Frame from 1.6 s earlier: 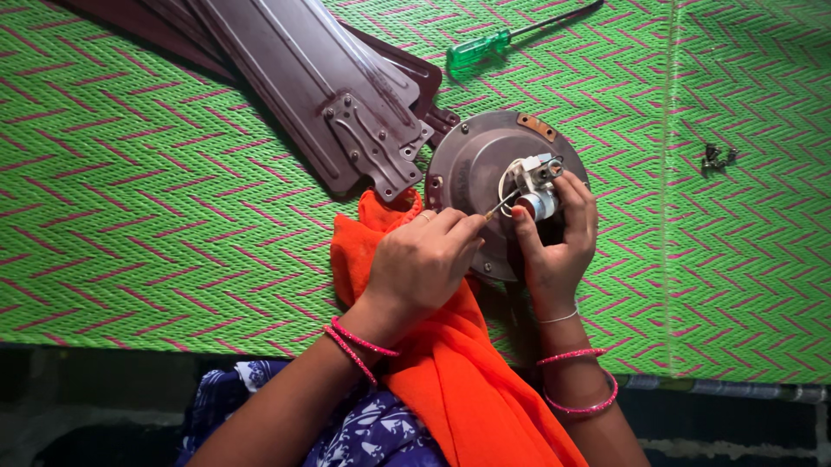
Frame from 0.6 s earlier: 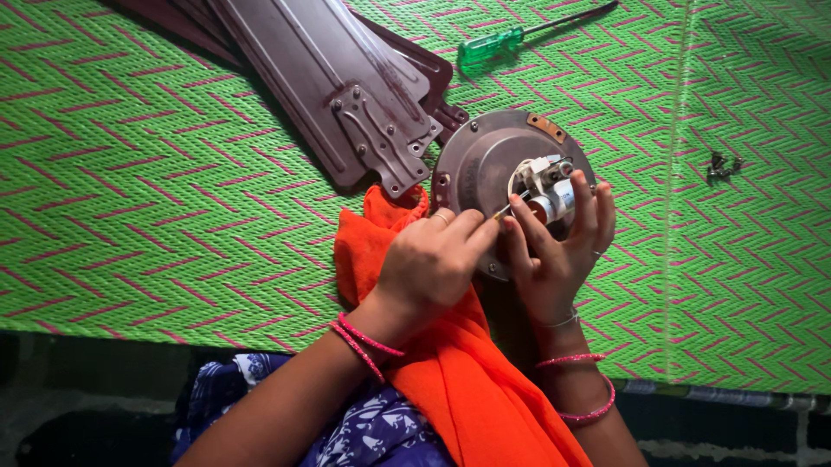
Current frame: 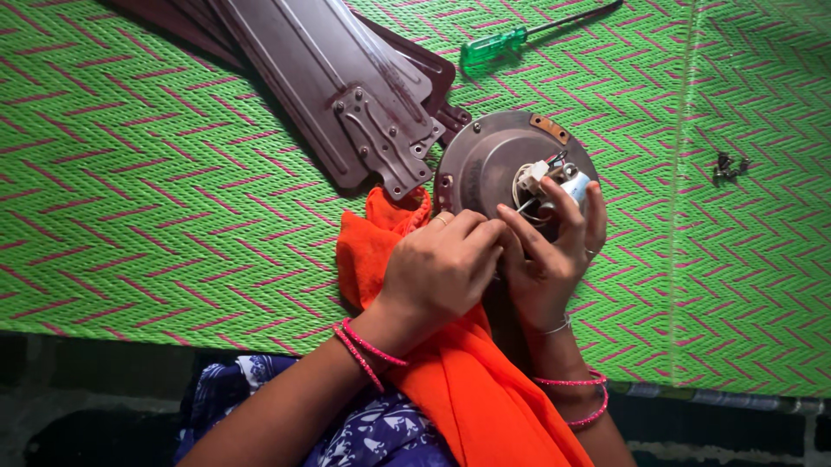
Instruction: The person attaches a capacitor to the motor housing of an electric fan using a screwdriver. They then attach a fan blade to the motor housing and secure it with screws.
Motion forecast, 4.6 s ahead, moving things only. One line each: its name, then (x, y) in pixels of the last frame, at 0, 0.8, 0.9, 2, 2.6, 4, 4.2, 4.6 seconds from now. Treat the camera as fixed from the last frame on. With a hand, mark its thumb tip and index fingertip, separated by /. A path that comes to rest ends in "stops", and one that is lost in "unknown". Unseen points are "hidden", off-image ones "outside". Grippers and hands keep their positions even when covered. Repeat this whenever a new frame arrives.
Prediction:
pale blue cylindrical capacitor: (573, 191) (567, 175) (565, 174) (572, 181) (563, 213) stops
yellow-handled screwdriver: (515, 211) (502, 237) (503, 235) (517, 234) (496, 239) (495, 238) (496, 236) (500, 226)
left hand: (495, 251)/(499, 231) (493, 258)/(491, 237) (496, 257)/(492, 235) (509, 255)/(507, 237) (486, 263)/(489, 254) (482, 271)/(479, 234) (488, 265)/(484, 235) (489, 251)/(490, 226)
right hand: (504, 228)/(503, 209) (532, 222)/(571, 183) (531, 223)/(570, 184) (538, 228)/(640, 197) (525, 233)/(624, 184) (527, 235)/(619, 181) (526, 237)/(614, 181) (526, 236)/(609, 180)

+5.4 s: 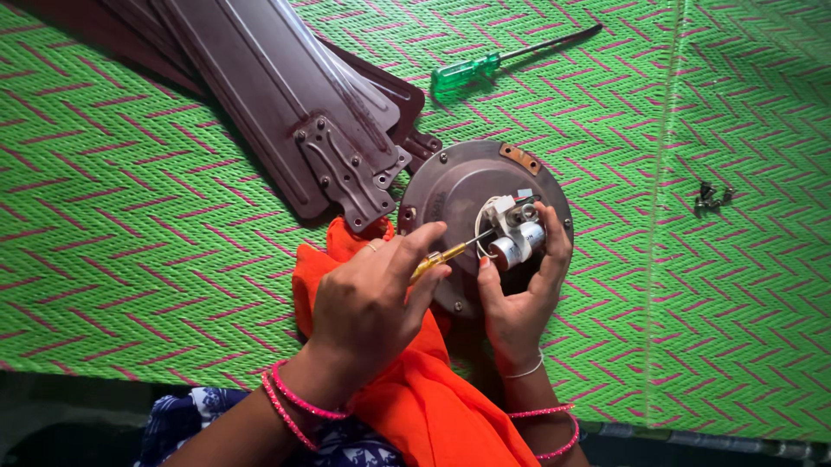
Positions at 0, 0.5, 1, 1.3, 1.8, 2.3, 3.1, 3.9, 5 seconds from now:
round brown fan motor housing: (484, 226) (491, 232) (487, 236) (485, 236) (474, 239) (462, 240) (460, 260) (526, 341) (524, 285)
pale blue cylindrical capacitor: (518, 244) (522, 249) (522, 251) (518, 250) (511, 251) (510, 249) (520, 243) (567, 263) (567, 263)
yellow-handled screwdriver: (449, 253) (453, 250) (461, 240) (456, 243) (457, 238) (435, 255) (438, 273) (214, 204) (185, 222)
maroon fan blade: (269, 78) (269, 78) (269, 78) (269, 78) (269, 78) (269, 78) (269, 78) (269, 78) (209, 24)
left hand: (443, 271)/(437, 224) (449, 272)/(437, 244) (433, 264)/(445, 233) (440, 272)/(445, 231) (445, 271)/(454, 238) (440, 279)/(453, 237) (413, 293)/(432, 269) (254, 211)/(230, 188) (359, 242)/(362, 161)
right hand: (487, 260)/(550, 208) (485, 259)/(547, 208) (486, 259)/(548, 208) (484, 259)/(545, 207) (469, 255)/(539, 214) (466, 242)/(459, 229) (461, 249)/(463, 229) (477, 284)/(550, 249) (525, 258)/(610, 204)

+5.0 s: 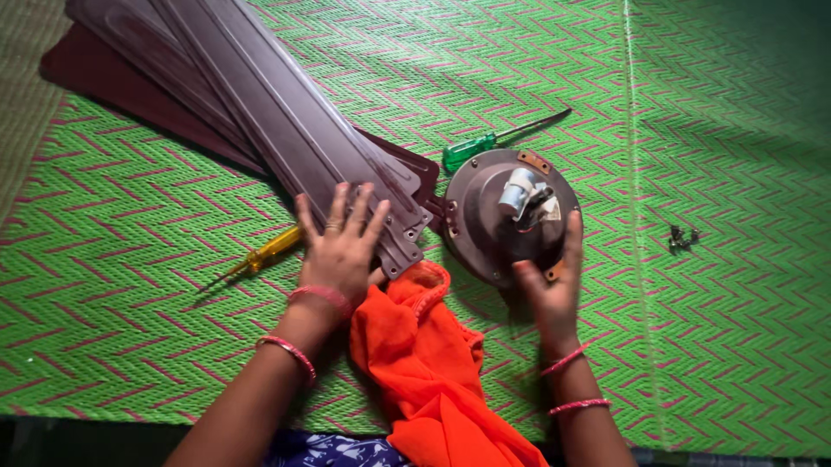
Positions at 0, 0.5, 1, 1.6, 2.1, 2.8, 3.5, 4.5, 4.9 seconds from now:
round brown fan motor housing: (512, 217) (529, 217) (529, 217) (562, 221) (544, 218) (544, 215) (557, 214) (579, 209) (579, 205)
pale blue cylindrical capacitor: (515, 193) (515, 193) (515, 193) (555, 193) (535, 189) (538, 193) (548, 195) (569, 192) (568, 190)
maroon fan blade: (288, 114) (294, 89) (671, 208) (766, 387) (754, 401) (747, 393) (752, 373) (798, 369) (798, 369)
left hand: (384, 271)/(385, 204) (406, 229)/(425, 204) (555, 453)/(593, 447) (530, 213)/(540, 156) (527, 234)/(523, 144) (536, 230)/(509, 148) (536, 227)/(510, 149) (523, 225)/(526, 162) (524, 220)/(529, 160)
right hand: (519, 264)/(576, 217) (590, 282)/(577, 264) (705, 333)/(608, 290) (624, 335)/(627, 322) (625, 328)/(622, 317) (620, 322)/(622, 307) (624, 311)/(621, 299) (693, 257)/(701, 247) (684, 228)/(691, 225)

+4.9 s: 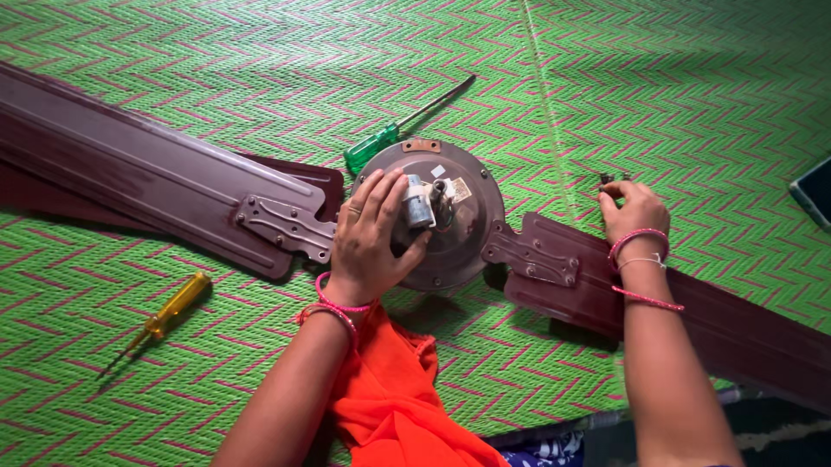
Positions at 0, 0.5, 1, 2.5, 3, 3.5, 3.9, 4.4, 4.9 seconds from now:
small dark screw: (605, 189) (515, 219) (502, 222) stops
right hand: (601, 194)/(607, 190) (523, 225)/(521, 211) (510, 236)/(505, 221) (498, 235)/(511, 212) (498, 237)/(510, 216) (499, 234)/(506, 213) (499, 231)/(509, 217) stops

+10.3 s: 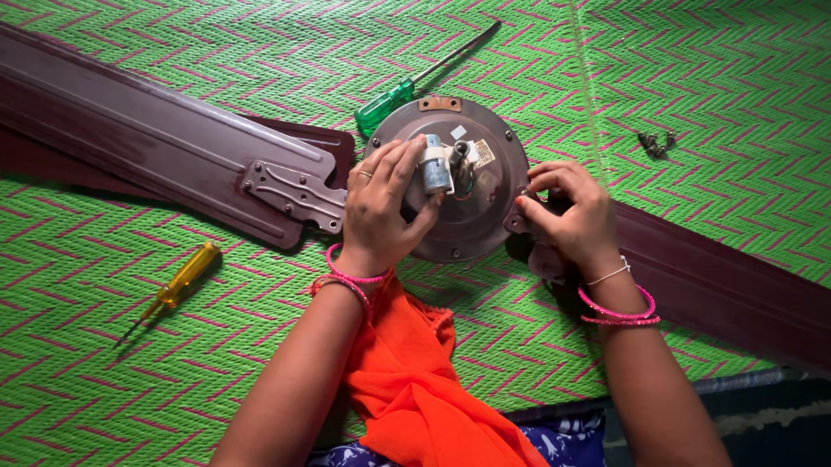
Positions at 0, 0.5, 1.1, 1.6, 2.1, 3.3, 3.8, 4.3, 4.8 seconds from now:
yellow-handled screwdriver: (168, 296) (168, 296) (168, 296) (168, 296) (263, 236) hidden hidden (569, 166) (575, 158)
right hand: (523, 201)/(532, 191) (525, 200)/(532, 192) (527, 196)/(531, 190) (522, 196)/(529, 186) (521, 195)/(526, 190) (547, 169)/(543, 169) (547, 169)/(544, 170) (545, 170)/(542, 168) (553, 167)/(551, 159)

